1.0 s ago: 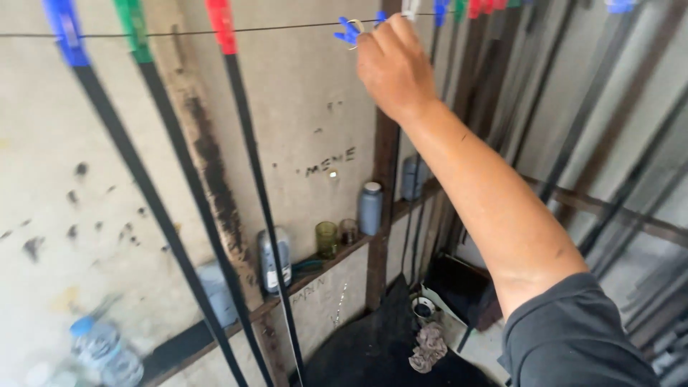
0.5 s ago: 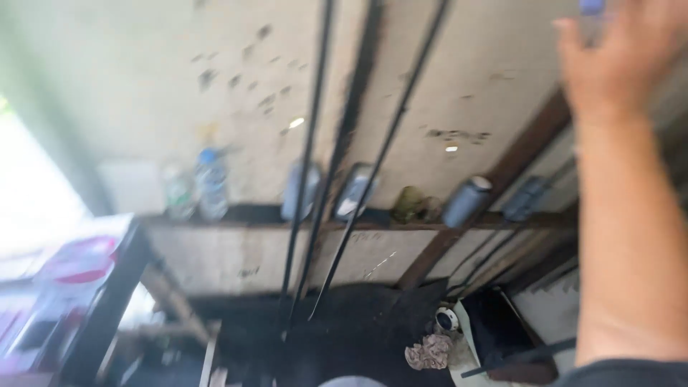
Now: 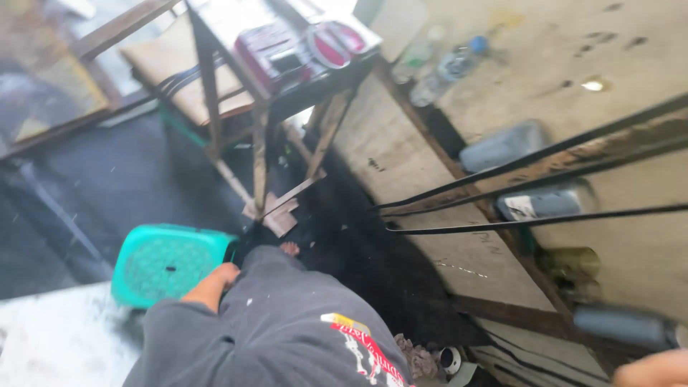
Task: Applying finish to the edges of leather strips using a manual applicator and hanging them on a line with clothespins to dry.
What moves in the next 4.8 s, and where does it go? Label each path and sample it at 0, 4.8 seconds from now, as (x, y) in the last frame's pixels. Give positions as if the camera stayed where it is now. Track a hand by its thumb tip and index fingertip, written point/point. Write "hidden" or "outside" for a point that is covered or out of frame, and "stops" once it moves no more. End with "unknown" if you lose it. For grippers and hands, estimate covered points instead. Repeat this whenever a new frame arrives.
left hand: (250, 273)/(240, 279) (416, 25)/(469, 13)
right hand: (609, 333)/(621, 337) (417, 58)/(497, 43)

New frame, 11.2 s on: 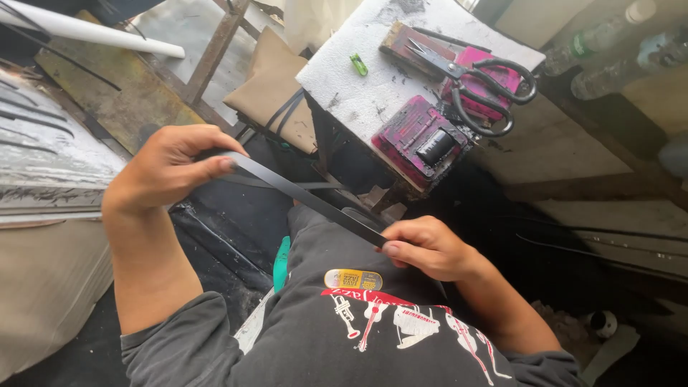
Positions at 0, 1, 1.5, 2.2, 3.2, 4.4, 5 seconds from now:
black leather strip: (306, 199) (422, 196) (382, 242) (268, 167) (322, 212) (446, 206) (412, 165)
left hand: (236, 160)/(244, 161) (236, 142)/(237, 135) (303, 204)/(316, 186) (233, 127)/(251, 131) (240, 155)/(241, 150) (338, 156)/(346, 157) (315, 128)/(324, 121)
right hand: (387, 247)/(386, 257) (611, 274)/(630, 274) (471, 286)/(477, 282) (338, 259)/(336, 232) (398, 285)/(403, 287) (543, 257)/(555, 245) (524, 225)/(531, 221)

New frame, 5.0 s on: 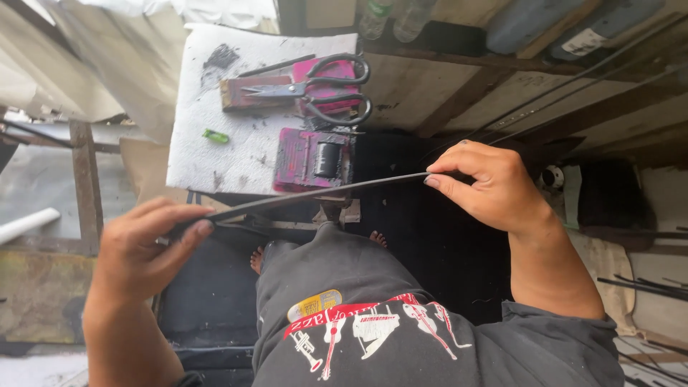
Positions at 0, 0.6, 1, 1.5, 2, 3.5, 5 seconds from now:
black leather strip: (312, 195) (269, 144) (264, 152) (234, 142) (187, 127) (205, 150) (335, 154)
left hand: (206, 225)/(210, 212) (168, 171)/(167, 164) (165, 164)/(167, 162) (134, 155)/(131, 153) (98, 144)/(89, 133) (308, 145)/(308, 149) (312, 145)/(314, 150)
right hand: (429, 177)/(432, 171) (335, 151)/(337, 139) (321, 150)/(321, 147) (327, 148)/(345, 150) (324, 145)/(319, 142) (332, 143)/(323, 149) (468, 156)/(459, 164)

